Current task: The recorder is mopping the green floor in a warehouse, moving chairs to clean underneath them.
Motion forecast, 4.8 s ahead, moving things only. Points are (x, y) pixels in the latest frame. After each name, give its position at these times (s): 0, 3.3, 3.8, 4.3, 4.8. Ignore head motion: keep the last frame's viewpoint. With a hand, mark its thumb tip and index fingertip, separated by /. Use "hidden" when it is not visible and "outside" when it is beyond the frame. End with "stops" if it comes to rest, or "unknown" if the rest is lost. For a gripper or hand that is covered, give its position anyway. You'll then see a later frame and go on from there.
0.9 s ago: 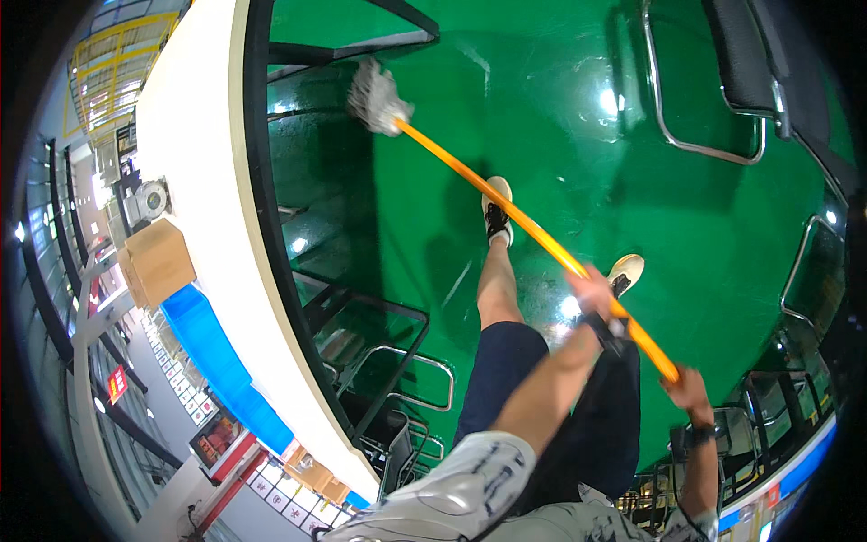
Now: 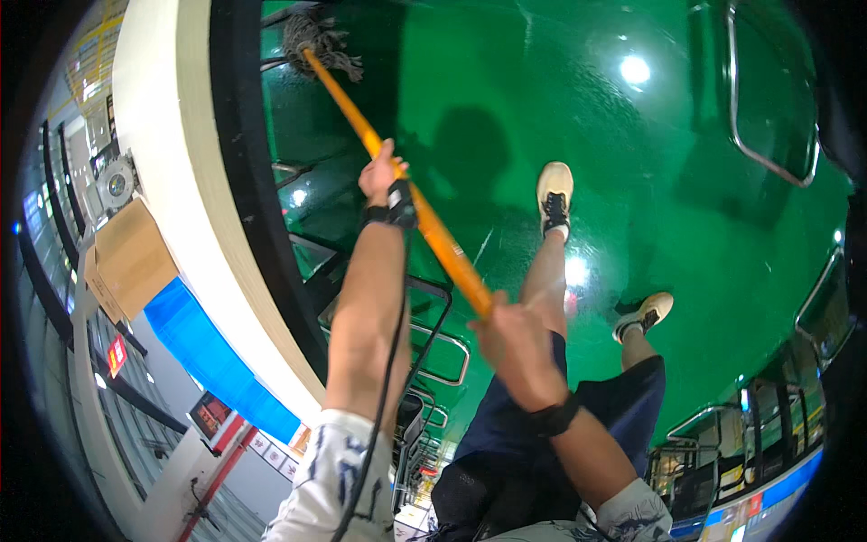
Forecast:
string mop with orange handle: (368, 138) (649, 256) (707, 435) (558, 417) (502, 430)
left hand: (391, 137)/(393, 151) (682, 315)/(669, 316) (732, 459)/(725, 466) (586, 409)/(587, 417) (484, 435)/(487, 437)
right hand: (486, 310)/(499, 314) (665, 469)/(680, 456) outside outside outside

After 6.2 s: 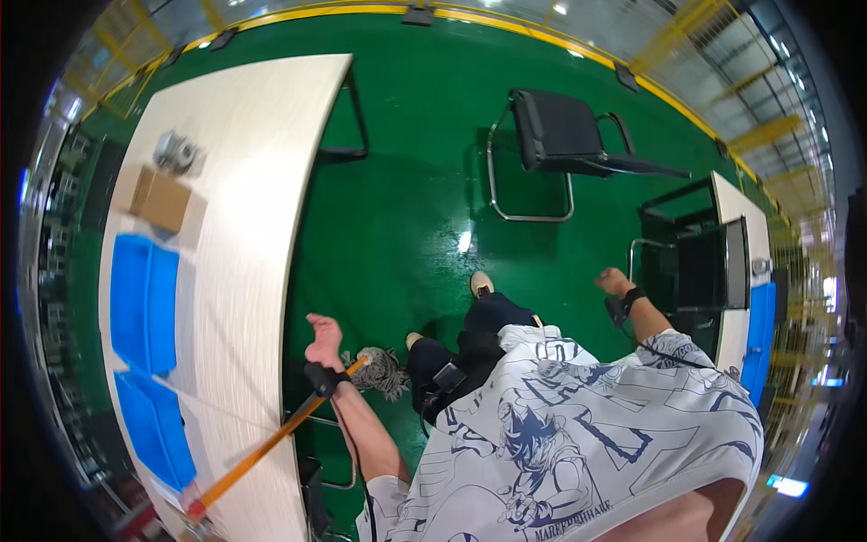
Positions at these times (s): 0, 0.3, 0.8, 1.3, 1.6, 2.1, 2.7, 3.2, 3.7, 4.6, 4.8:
string mop with orange handle: (291, 424) (291, 424) (291, 424) (291, 424) (291, 424) (291, 424) (291, 424) (291, 424) (291, 424) (297, 429) (322, 414)
black chair with chrome frame: (558, 146) (558, 146) (577, 164) (551, 175) (531, 188) (472, 204) (396, 278) (377, 274) (326, 239) (342, 219) (329, 232)
left hand: (307, 327)/(306, 311) (450, 200)/(464, 203) (575, 153)/(572, 166) (513, 176)/(520, 183) (476, 249)/(481, 256) (439, 307)/(443, 317) (421, 407)/(431, 403) (399, 400)/(400, 393) (299, 342)/(295, 345) (239, 442)/(252, 438) (283, 400)/(295, 401)
right hand: (598, 277)/(601, 276) (690, 196)/(694, 204) (680, 192)/(681, 198) (645, 235)/(644, 240) (629, 261)/(630, 263) (600, 237)/(600, 234) (502, 217)/(503, 216) (435, 176)/(450, 183) (334, 127)/(349, 131) (323, 100)/(336, 103) (309, 114)/(321, 114)

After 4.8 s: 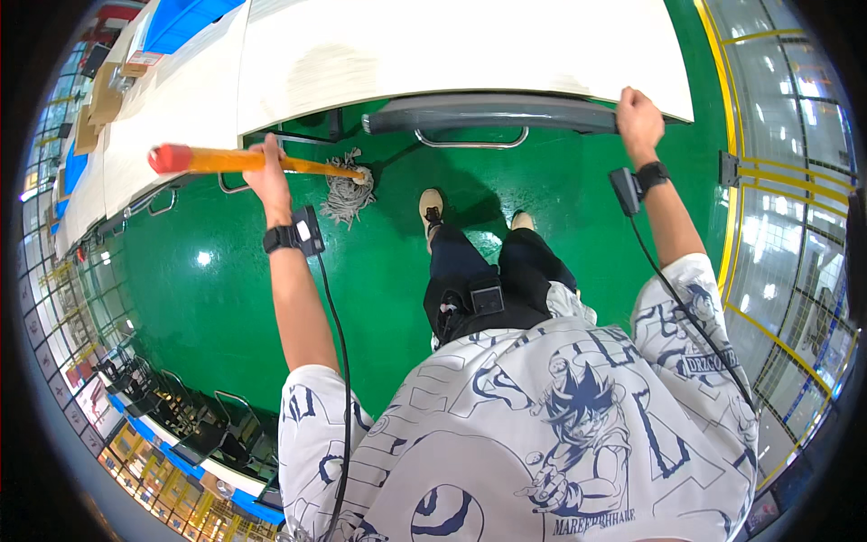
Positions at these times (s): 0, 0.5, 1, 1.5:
string mop with orange handle: (278, 163) (442, 219) (522, 291) (579, 313)
left hand: (270, 132)/(274, 145) (510, 231)/(503, 234) (585, 314)/(579, 316) (648, 314)/(626, 293)
right hand: (629, 86)/(629, 98) (563, 295)/(536, 273) (628, 366)/(620, 343) (707, 346)/(698, 327)

